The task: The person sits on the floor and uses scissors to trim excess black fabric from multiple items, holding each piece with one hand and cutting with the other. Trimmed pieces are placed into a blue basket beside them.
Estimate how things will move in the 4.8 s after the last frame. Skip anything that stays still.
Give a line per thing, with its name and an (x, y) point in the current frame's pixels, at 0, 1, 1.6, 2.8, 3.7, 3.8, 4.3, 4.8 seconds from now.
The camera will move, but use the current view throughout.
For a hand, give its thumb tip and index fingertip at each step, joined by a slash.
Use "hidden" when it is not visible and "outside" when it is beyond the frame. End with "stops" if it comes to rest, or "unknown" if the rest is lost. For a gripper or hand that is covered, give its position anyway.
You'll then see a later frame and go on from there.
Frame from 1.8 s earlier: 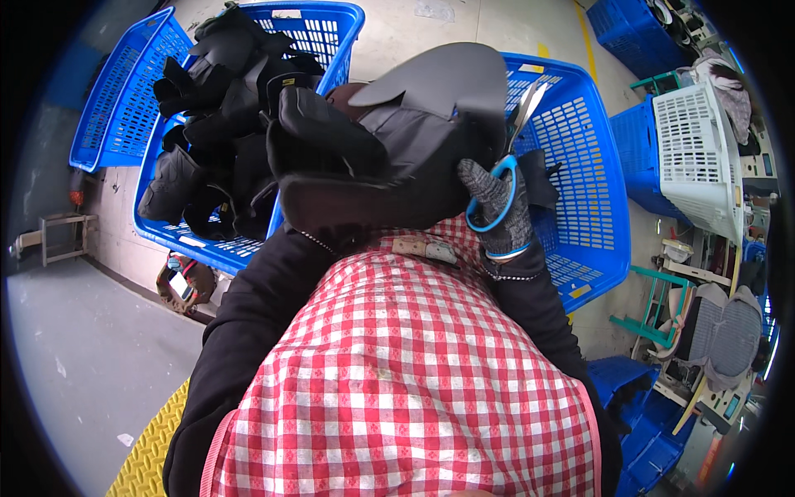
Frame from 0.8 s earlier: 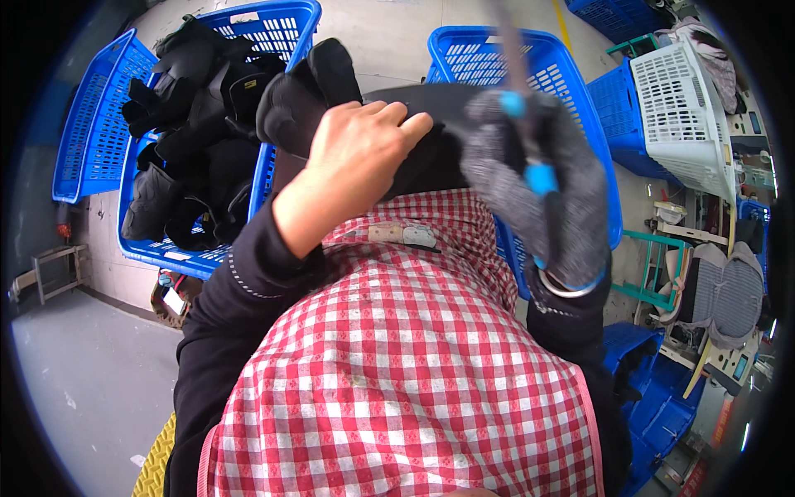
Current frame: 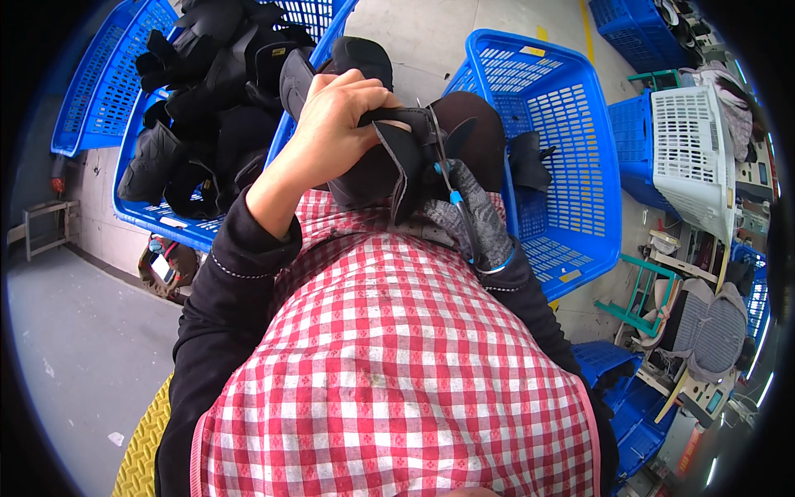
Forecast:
blue-handled scissors: (447, 178) (454, 169) (445, 166) (482, 160) (476, 150) (476, 149) (472, 145) (474, 140)
black fabric boot upper: (373, 137) (371, 128) (375, 123) stops
left hand: (397, 129)/(396, 112) (399, 126)/(397, 107) (401, 129)/(393, 98) (405, 131)/(359, 35) (414, 137)/(370, 37) (415, 138)/(370, 38) (420, 137)/(367, 39) (420, 135)/(348, 46)
right hand: (428, 198)/(422, 162) (429, 194)/(428, 161) (423, 190)/(419, 158) (468, 190)/(463, 166) (460, 180)/(458, 149) (461, 180)/(459, 155) (456, 166)/(450, 140) (463, 165)/(455, 134)

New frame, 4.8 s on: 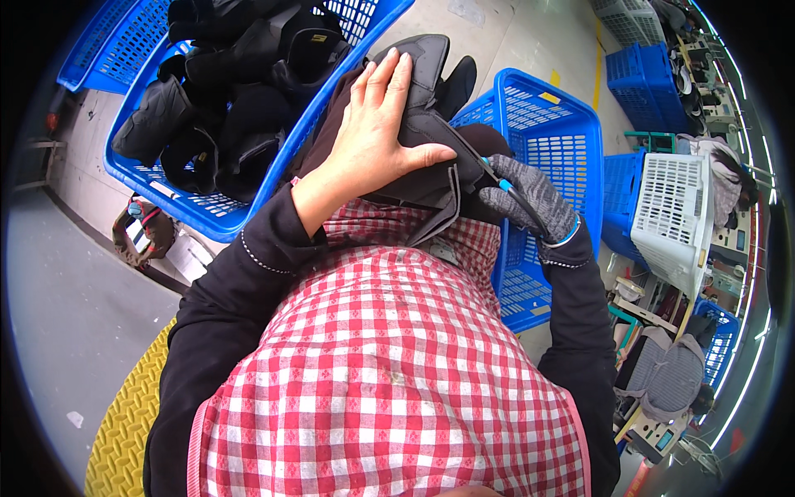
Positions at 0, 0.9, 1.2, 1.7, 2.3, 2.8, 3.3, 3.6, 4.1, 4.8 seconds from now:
blue-handled scissors: (493, 174) (490, 174) (490, 174) (491, 173) (488, 178) (501, 139) (494, 176) (473, 207) (458, 176) (440, 177)
black fabric boot upper: (416, 137) (418, 136) (419, 135) (419, 136) (420, 137) (417, 131) (445, 57) (408, 88) (408, 84) (401, 85)
right hand: (479, 195)/(476, 165) (476, 189)/(476, 163) (477, 192)/(477, 162) (480, 189)/(480, 158) (479, 188)/(481, 161) (458, 169)/(474, 129) (498, 172)/(472, 156) (473, 208)/(453, 203) (457, 179)/(436, 171) (432, 191)/(422, 176)

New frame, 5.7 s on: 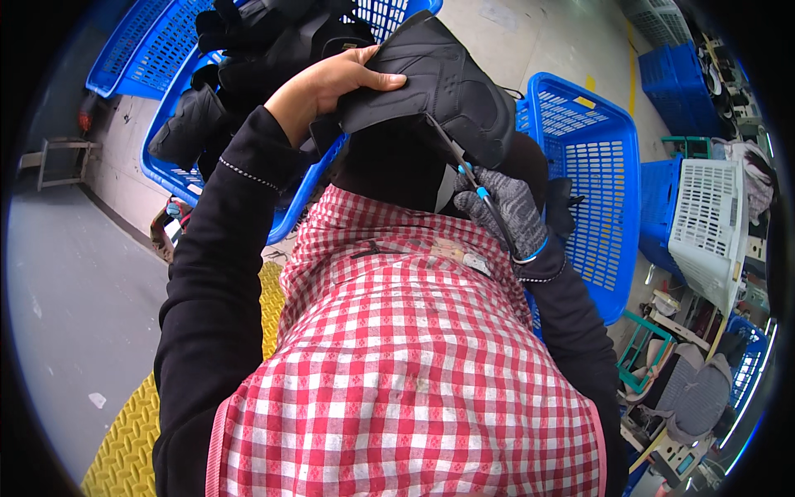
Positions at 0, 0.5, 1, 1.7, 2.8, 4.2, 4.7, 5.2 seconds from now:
blue-handled scissors: (471, 178) (471, 177) (465, 175) (481, 193) (535, 199) (625, 189) (595, 202) (547, 199)
black fabric boot upper: (429, 89) (429, 86) (429, 86) (425, 86) (411, 113) (474, 201) (454, 157) (476, 149)
left hand: (409, 84)/(381, 52) (407, 77)/(380, 50) (403, 80)/(381, 52) (398, 82)/(391, 63) (423, 157)/(444, 139) (425, 175)/(439, 139) (423, 166)/(424, 129) (469, 237)/(500, 207)
right hand: (460, 197)/(455, 179) (470, 186)/(457, 175) (465, 171)/(449, 176) (474, 218)/(472, 180) (527, 203)/(510, 185) (626, 175)/(616, 158) (597, 201)/(582, 181) (504, 215)/(526, 184)

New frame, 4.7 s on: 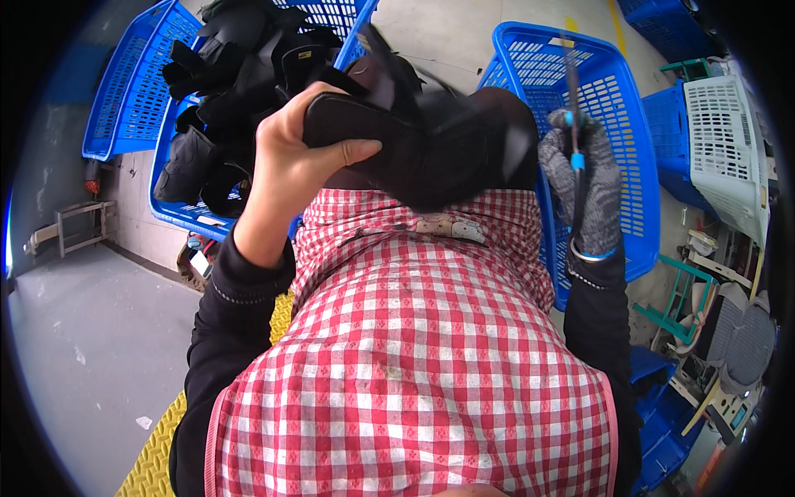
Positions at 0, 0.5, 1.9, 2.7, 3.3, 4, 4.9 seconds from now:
blue-handled scissors: (575, 137) (527, 148) hidden (556, 156) (646, 182) (601, 172) (547, 133)
black fabric boot upper: (416, 130) (440, 117) (456, 121) (456, 124) (581, 96) (554, 101) (554, 101)
black fabric boot upper: (304, 62) (304, 62) (304, 62) (304, 62) (304, 62) (257, 9) (469, 92)
left hand: (372, 148)/(361, 112) (454, 206)/(474, 168) (505, 197)/(495, 152) (502, 195)/(494, 152) (350, 120)/(357, 105) (226, 29)/(217, 18) (406, 169)/(435, 150)
right hand: (577, 135)/(555, 118) (483, 175)/(502, 138) unknown

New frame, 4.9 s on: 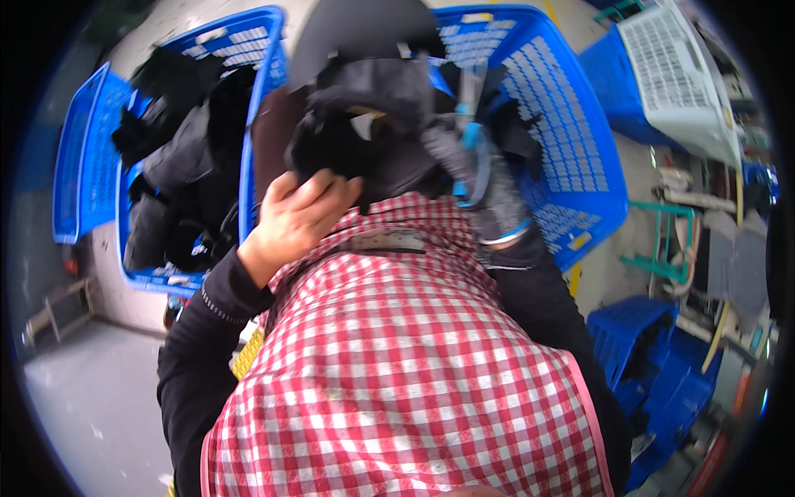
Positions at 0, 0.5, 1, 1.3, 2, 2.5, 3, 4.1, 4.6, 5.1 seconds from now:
blue-handled scissors: (468, 127) (430, 138) (424, 164) (457, 178) (445, 160) (454, 149) (490, 144) (496, 132) (579, 192) (466, 212)
black fabric boot upper: (370, 112) (331, 111) (354, 122) (355, 120) (358, 118) (351, 119) (348, 99) (318, 177) (336, 139) (334, 199)
left hand: (332, 208)/(352, 181) (360, 182)/(379, 160) (378, 168)/(379, 159) (376, 167)/(373, 162) (373, 171)/(372, 164) (352, 143)/(352, 147) (346, 143)/(360, 132) (326, 270)/(326, 251) (333, 256)/(358, 232) (291, 281)/(307, 265)
right hand: (428, 149)/(435, 122) (415, 164)/(415, 141) (403, 194)/(396, 167) (458, 192)/(452, 163) (448, 159)/(433, 142) (462, 151)/(450, 132) (487, 160)/(494, 145) (498, 115)/(507, 103) (560, 183)/(544, 158) (446, 212)/(446, 179)

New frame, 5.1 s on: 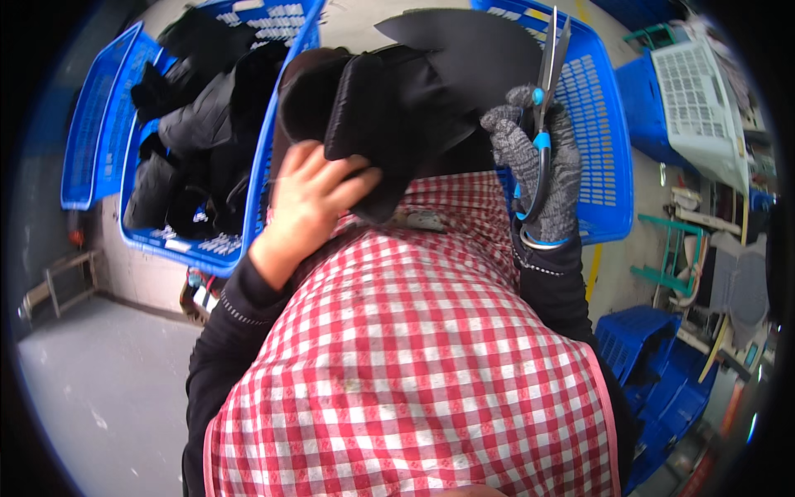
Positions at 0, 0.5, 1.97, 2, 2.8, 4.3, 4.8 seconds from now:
blue-handled scissors: (542, 119) (482, 70) (493, 99) (501, 109) (477, 145) (478, 134) (533, 119)
black fabric boot upper: (410, 106) (414, 146) (398, 171) (398, 171) (408, 194) (415, 182) (394, 162)
left hand: (351, 187)/(374, 168) (323, 116)/(318, 114) (385, 124)/(408, 112) (392, 126)/(412, 114) (419, 136)/(430, 127) (434, 107)/(438, 104) (399, 68)/(404, 43)
right hand: (525, 116)/(523, 90) (454, 86)/(453, 67) (487, 147)/(486, 115) (497, 151)/(496, 118) (531, 162)/(516, 134) (512, 155)/(511, 140) (522, 131)/(519, 120)

